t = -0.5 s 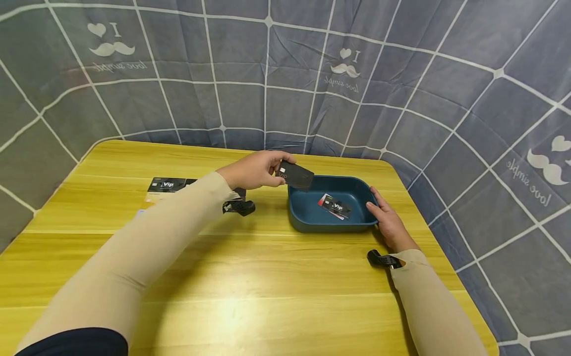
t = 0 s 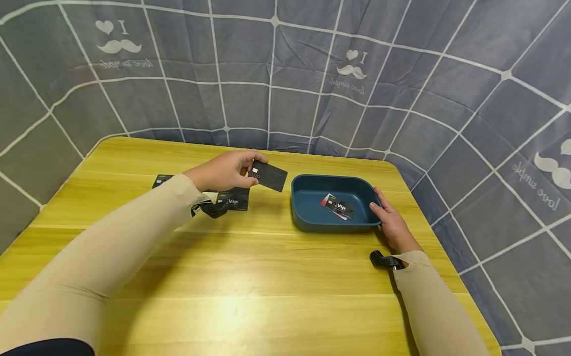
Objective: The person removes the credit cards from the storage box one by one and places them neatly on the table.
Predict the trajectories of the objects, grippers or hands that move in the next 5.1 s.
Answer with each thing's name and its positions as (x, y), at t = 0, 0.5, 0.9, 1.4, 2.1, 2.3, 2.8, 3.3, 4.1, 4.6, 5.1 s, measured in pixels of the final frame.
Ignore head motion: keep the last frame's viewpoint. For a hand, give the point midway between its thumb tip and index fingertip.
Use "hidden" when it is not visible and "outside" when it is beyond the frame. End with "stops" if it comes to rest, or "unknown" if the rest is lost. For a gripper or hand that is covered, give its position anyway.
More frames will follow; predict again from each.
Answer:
plain black chip card: (268, 175) (240, 181) (215, 187) (191, 208) (191, 214) (190, 214) (190, 215) (191, 215) (191, 216) (193, 215) (191, 210)
left hand: (260, 172) (233, 177) (207, 186) (185, 205) (184, 214) (184, 214) (183, 215) (184, 216) (182, 215) (183, 214) (182, 210)

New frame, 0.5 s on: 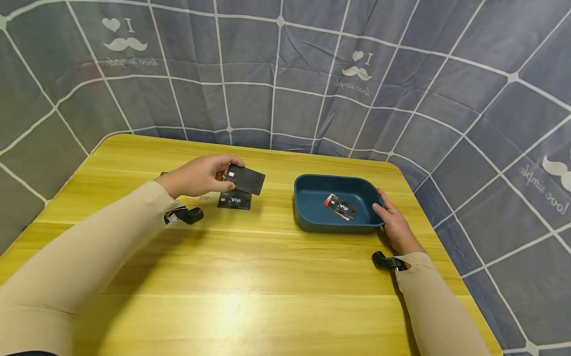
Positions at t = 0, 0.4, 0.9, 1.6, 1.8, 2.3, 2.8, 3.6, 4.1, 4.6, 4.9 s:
plain black chip card: (244, 180) (219, 185) (194, 206) (194, 213) (193, 213) (193, 214) (194, 214) (194, 214) (196, 214) (194, 208) (195, 208)
left hand: (236, 176) (210, 185) (188, 204) (187, 212) (186, 213) (186, 214) (187, 215) (185, 214) (185, 213) stops

